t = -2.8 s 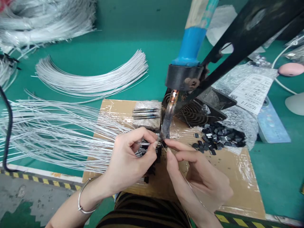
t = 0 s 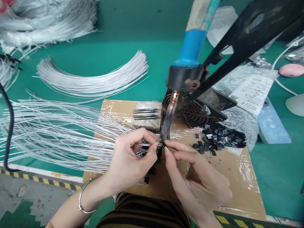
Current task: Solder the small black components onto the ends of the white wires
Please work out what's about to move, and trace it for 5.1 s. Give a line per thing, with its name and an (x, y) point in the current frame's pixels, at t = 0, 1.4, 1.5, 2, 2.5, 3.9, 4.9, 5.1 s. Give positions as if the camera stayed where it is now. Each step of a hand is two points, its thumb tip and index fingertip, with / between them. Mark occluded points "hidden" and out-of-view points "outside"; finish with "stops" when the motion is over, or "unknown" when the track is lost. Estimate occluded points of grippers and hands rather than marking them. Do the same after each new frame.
thin silver solder wire: (187, 182) (261, 164) (259, 163) (249, 162) (245, 160) (191, 182) outside outside
white wires with black connector: (112, 132) (106, 123) hidden hidden hidden hidden hidden hidden
few loose white wires: hidden hidden hidden (109, 88) (101, 79) (84, 154) (89, 155) (94, 148)
left hand: (157, 146)/(158, 152) (133, 137)/(137, 138) (124, 125)/(125, 127) (119, 90)/(118, 92) (106, 85)/(106, 88) (65, 181)/(93, 185) (96, 162)/(105, 165) (109, 143)/(115, 145)
right hand: (169, 150)/(167, 159) (296, 167)/(241, 151) (289, 164)/(240, 153) (260, 155)/(233, 154) (254, 155)/(231, 155) (165, 166)/(167, 180) (167, 205)/outside (175, 201)/(178, 225)

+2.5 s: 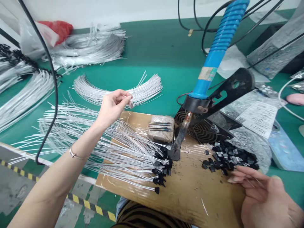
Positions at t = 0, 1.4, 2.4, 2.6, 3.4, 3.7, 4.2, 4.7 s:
thin silver solder wire: (259, 182) (203, 194) outside outside (201, 194) (194, 181) (200, 177) (198, 178)
few loose white wires: (128, 95) (108, 153) (115, 154) (119, 149) (125, 139) (127, 133) stops
left hand: (131, 100)/(130, 102) (89, 176)/(109, 185) (116, 163)/(122, 167) (127, 148)/(131, 150) (167, 170)/(168, 181) (168, 159)/(167, 168) (168, 155)/(164, 162) (169, 156)/(165, 164)
right hand: (267, 178)/(243, 176) (177, 175)/(179, 190) (182, 204)/outside (188, 203)/(192, 226) (175, 177)/(178, 188) (177, 161)/(173, 169) (182, 159)/(175, 155) (173, 160)/(170, 158)

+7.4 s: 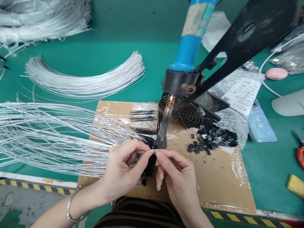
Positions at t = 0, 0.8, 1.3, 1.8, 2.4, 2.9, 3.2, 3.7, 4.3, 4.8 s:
thin silver solder wire: (186, 175) (187, 174) (186, 177) (228, 180) (217, 176) (205, 178) (193, 174) (193, 174) (190, 173) (189, 177)
few loose white wires: (97, 134) (96, 135) (97, 135) (100, 138) (96, 140) (96, 141) (98, 142) (98, 141) (101, 144) (102, 142)
small black component: hidden hidden hidden (197, 151) (190, 145) (173, 154) (160, 154) (158, 153) (157, 148) (158, 144)
left hand: (148, 151)/(150, 158) (148, 151)/(150, 159) (148, 151)/(149, 160) (145, 150)/(148, 152) (147, 151)/(149, 156) (150, 153)/(150, 158) (153, 155)/(153, 161) (153, 155)/(154, 162) (154, 149)/(154, 155) (154, 144)/(154, 150)
right hand: (158, 155)/(155, 154) (160, 155)/(155, 157) (160, 153)/(153, 157) (209, 155)/(198, 157) (192, 152)/(192, 153) (173, 154)/(172, 152) (163, 153)/(162, 152) (160, 154)/(159, 151) (182, 156)/(176, 154) (170, 157)/(175, 169)

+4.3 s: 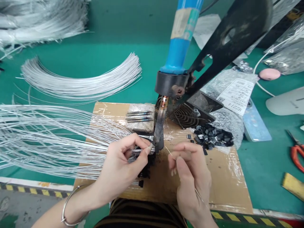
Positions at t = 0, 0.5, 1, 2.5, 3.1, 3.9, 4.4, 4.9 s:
thin silver solder wire: (185, 174) (184, 177) (187, 177) (187, 180) (183, 180) stops
right hand: (178, 157)/(172, 155) (166, 158)/(170, 170) (168, 156)/(173, 170) (167, 157)/(171, 172) (165, 158)/(168, 171) (166, 158)/(168, 171) (165, 158)/(168, 170) (164, 159)/(166, 170)

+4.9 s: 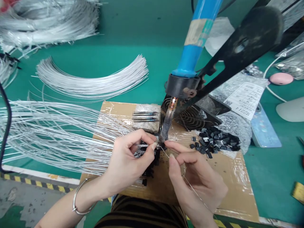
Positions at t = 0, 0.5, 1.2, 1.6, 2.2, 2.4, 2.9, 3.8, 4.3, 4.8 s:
right hand: (169, 159)/(171, 169) (170, 159)/(172, 170) (169, 158)/(171, 168) (168, 158)/(170, 167) (168, 160)/(170, 169) (167, 160)/(169, 167) (166, 158)/(167, 165) (166, 157)/(167, 163) stops

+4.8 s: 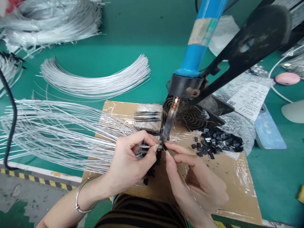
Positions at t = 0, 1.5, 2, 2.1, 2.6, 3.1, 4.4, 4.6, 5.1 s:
thin silver solder wire: (186, 186) hidden hidden hidden outside (289, 226) (229, 184) (232, 187) (227, 181)
red-handled scissors: hidden outside (286, 178) (278, 181) (234, 193) (217, 186) (182, 159) (182, 160) (183, 157)
bundle of white wires with black connectors: (73, 135) hidden (77, 145) (78, 143) (80, 142) (82, 141) stops
right hand: (168, 157)/(168, 161) outside unknown

